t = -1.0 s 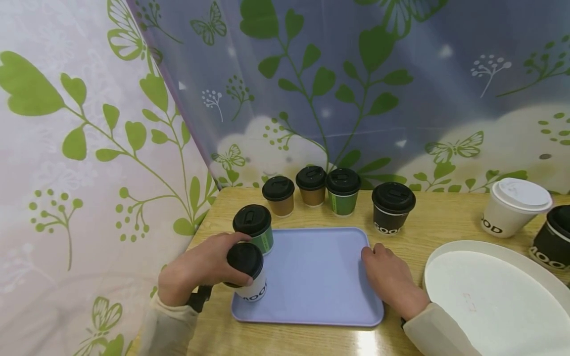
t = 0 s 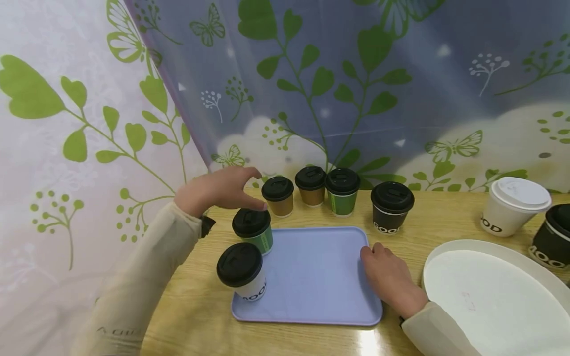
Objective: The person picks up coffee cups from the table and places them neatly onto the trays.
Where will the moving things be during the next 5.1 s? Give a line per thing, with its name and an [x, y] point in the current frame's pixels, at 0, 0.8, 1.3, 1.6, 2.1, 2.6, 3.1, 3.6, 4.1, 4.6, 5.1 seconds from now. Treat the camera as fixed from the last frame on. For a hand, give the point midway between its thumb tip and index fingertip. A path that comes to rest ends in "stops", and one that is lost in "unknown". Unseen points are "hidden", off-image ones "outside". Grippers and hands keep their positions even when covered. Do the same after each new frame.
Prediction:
left hand: [265, 191] [286, 170] [289, 173] [288, 174] [289, 178] [288, 180] [289, 184] [288, 187] [288, 186] [288, 188] [288, 193]

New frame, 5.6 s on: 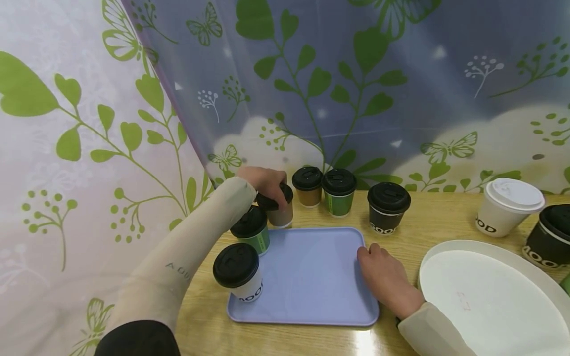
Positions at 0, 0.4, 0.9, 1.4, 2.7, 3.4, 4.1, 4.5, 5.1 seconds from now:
brown paper cup with black lid: [278, 207] [281, 207] [285, 210] [288, 215] [293, 227] [291, 231] stops
left hand: [284, 198] [288, 200] [296, 202] [299, 205] [304, 217] [302, 221] [298, 225] [303, 218] [308, 182]

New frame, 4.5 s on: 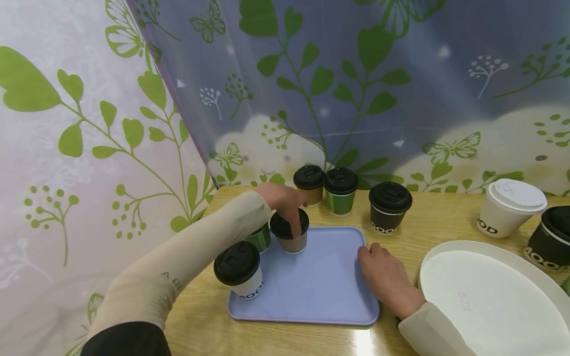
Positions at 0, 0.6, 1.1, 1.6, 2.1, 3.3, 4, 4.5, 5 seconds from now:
brown paper cup with black lid: [309, 184] [309, 184] [309, 184] [311, 188] [311, 189] [310, 196] [307, 188] [307, 184] [303, 186]
left hand: [304, 217] [310, 181] [317, 171] [320, 177] [321, 179] [320, 185] [317, 173] stops

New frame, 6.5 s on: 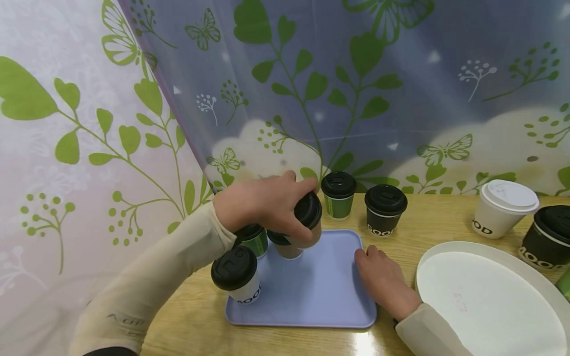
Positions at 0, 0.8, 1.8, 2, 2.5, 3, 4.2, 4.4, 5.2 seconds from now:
brown paper cup with black lid: [301, 220] [295, 253] [293, 278] [291, 281] [289, 282] stops
left hand: [311, 215] [302, 246] [305, 267] [303, 270] [303, 272] [302, 273] [302, 280] [301, 280] [304, 269]

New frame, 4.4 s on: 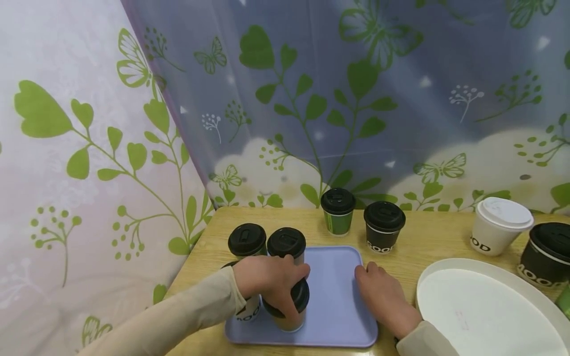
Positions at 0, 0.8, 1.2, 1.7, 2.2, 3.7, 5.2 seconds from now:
green paper cup with black lid: [338, 212] [338, 212] [338, 212] [338, 212] [340, 210] [334, 214] [330, 223]
left hand: [301, 295] [305, 283] [322, 219] [339, 198] [344, 201] [343, 200] [340, 212]

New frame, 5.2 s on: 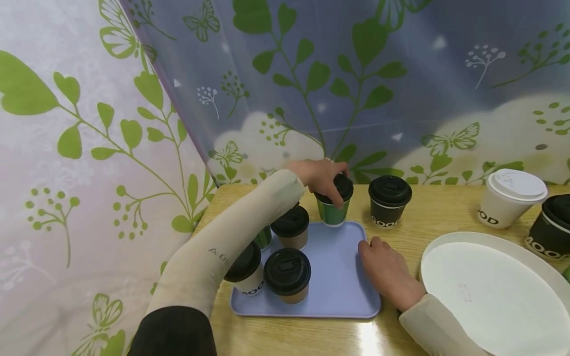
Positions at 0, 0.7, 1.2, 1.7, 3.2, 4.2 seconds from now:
green paper cup with black lid: [333, 202] [333, 210] [334, 217] [336, 222] stops
left hand: [344, 191] [342, 199] [343, 206] [346, 213] [346, 217] [342, 217]

